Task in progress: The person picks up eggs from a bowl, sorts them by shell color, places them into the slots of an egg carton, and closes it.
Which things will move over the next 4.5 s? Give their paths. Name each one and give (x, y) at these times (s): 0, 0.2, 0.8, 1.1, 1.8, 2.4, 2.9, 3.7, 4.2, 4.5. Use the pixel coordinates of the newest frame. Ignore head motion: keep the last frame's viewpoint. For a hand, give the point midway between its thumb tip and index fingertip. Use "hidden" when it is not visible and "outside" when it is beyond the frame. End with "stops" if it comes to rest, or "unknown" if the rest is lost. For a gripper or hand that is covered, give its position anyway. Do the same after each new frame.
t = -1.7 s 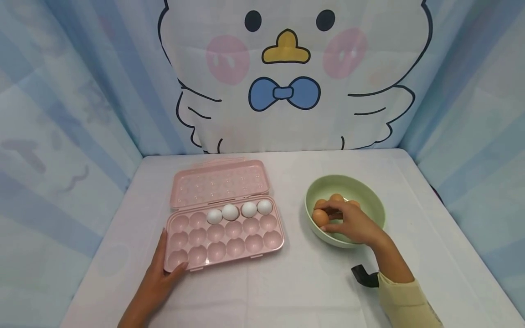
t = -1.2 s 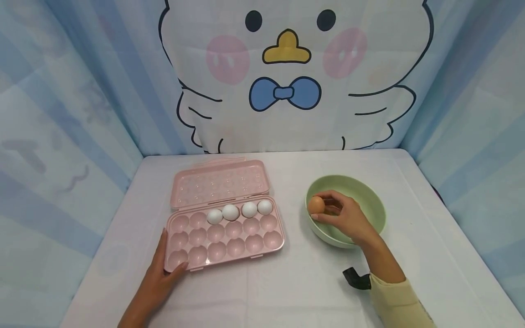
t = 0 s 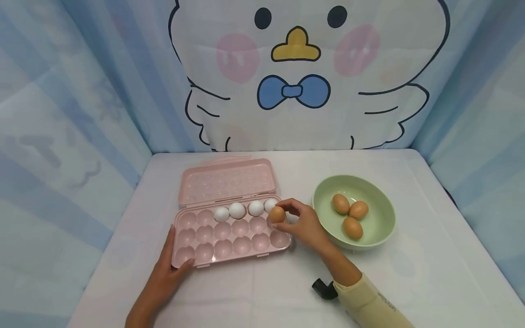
brown egg: (353, 228) (353, 228) (353, 228) (353, 228) (353, 228) (353, 228) (353, 228) (351, 228) (335, 228) (332, 225)
right hand: (276, 215) (275, 217) (275, 220) (275, 219) (284, 210) (329, 203) (348, 219) (352, 223) (334, 228) (331, 226)

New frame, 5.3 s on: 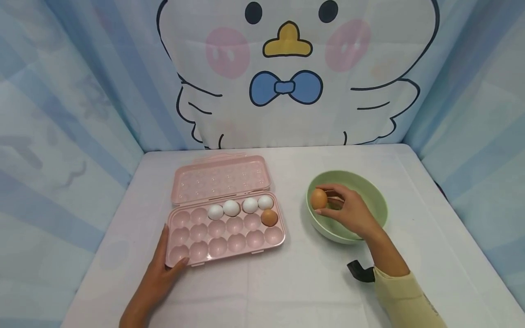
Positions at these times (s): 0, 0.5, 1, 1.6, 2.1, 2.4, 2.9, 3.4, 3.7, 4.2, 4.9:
brown egg: (318, 199) (293, 202) (261, 210) (255, 215) (253, 218) stops
right hand: (317, 200) (292, 201) (260, 210) (254, 217) (253, 219) (253, 219) (253, 218) (258, 210) (277, 197) (315, 193) (339, 192)

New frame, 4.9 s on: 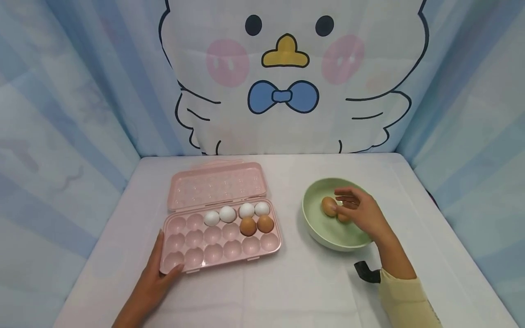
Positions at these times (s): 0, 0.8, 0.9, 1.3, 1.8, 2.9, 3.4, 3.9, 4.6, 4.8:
brown egg: (329, 207) (329, 207) (328, 205) (318, 209) (318, 205) (284, 200) (251, 210) (234, 219) (230, 230) (231, 230)
right hand: (335, 198) (331, 198) (330, 199) (320, 209) (319, 205) (281, 201) (250, 211) (232, 221) stops

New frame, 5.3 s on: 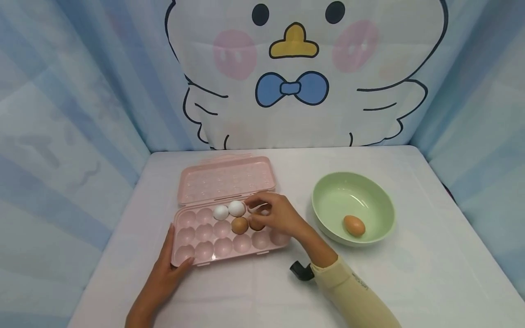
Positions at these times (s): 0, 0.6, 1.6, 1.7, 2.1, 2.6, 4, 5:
brown egg: (354, 225) (354, 225) (354, 225) (354, 225) (357, 226) (355, 228) (320, 201) (228, 216)
right hand: (250, 210) (301, 209) (344, 216) (343, 216) (344, 216) (346, 225) (313, 200) (227, 217)

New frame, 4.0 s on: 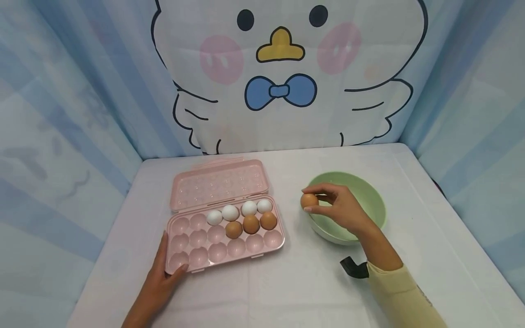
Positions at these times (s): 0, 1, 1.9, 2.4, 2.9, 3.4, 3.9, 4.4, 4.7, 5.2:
brown egg: (309, 201) (223, 220) (215, 231) (214, 231) (214, 233) stops
right hand: (305, 201) (220, 221) (210, 232) (210, 231) (209, 231) (210, 229) (227, 208) (242, 192) (252, 183) (256, 174)

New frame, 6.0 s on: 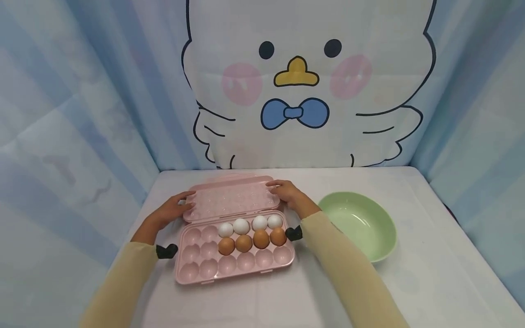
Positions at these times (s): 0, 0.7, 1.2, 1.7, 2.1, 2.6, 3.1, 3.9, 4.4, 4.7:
pink egg carton lid: (231, 200) (231, 196) (230, 191) (228, 189) (227, 191) (225, 193) (225, 202) (228, 229) (230, 244) (232, 248)
left hand: (197, 197) (193, 196) (189, 193) (187, 193) (185, 197) (180, 202) (175, 213) (179, 232) (179, 252) (185, 255)
right hand: (270, 188) (272, 186) (273, 182) (274, 180) (276, 182) (278, 188) (282, 197) (292, 214) (283, 231) (281, 240)

